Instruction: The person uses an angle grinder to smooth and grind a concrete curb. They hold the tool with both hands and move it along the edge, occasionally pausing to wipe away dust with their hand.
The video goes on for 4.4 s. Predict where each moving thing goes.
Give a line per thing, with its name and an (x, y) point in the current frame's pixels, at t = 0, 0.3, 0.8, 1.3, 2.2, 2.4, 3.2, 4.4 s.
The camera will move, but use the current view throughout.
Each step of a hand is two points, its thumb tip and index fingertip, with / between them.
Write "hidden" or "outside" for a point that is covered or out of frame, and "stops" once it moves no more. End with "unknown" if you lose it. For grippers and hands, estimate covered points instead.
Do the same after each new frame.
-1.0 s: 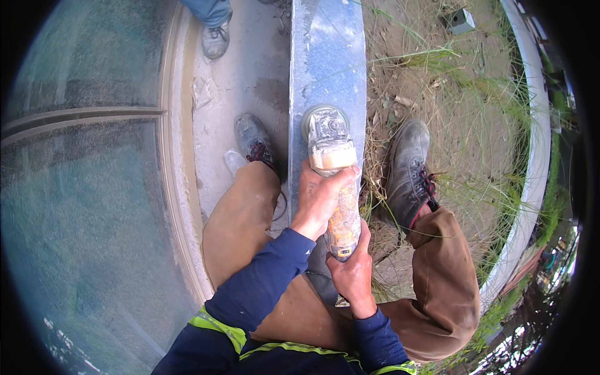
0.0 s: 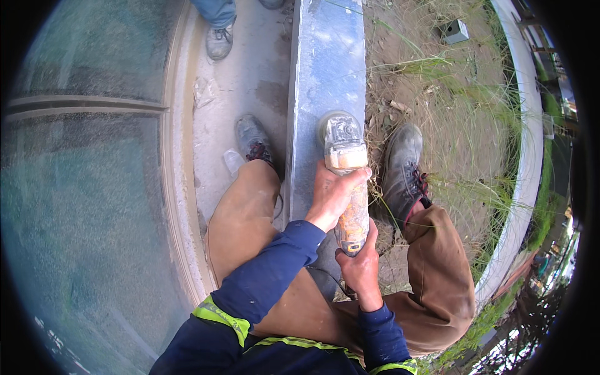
dusty orange angle grinder: (350, 182) (361, 193) (366, 188) (344, 183) (364, 197) (353, 192) (359, 198) (352, 195)
left hand: (366, 170)/(359, 160) (379, 184)/(372, 175) (386, 180)/(369, 168) (362, 169)/(355, 160) (384, 190)/(371, 178) (372, 183)/(364, 171) (380, 192)/(366, 180) (369, 187)/(355, 169)
right hand: (339, 251)/(371, 218) (345, 259)/(377, 229) (350, 255)/(381, 224) (337, 250)/(367, 215) (346, 263)/(377, 233) (341, 260)/(372, 228) (342, 264)/(372, 234) (340, 261)/(370, 228)

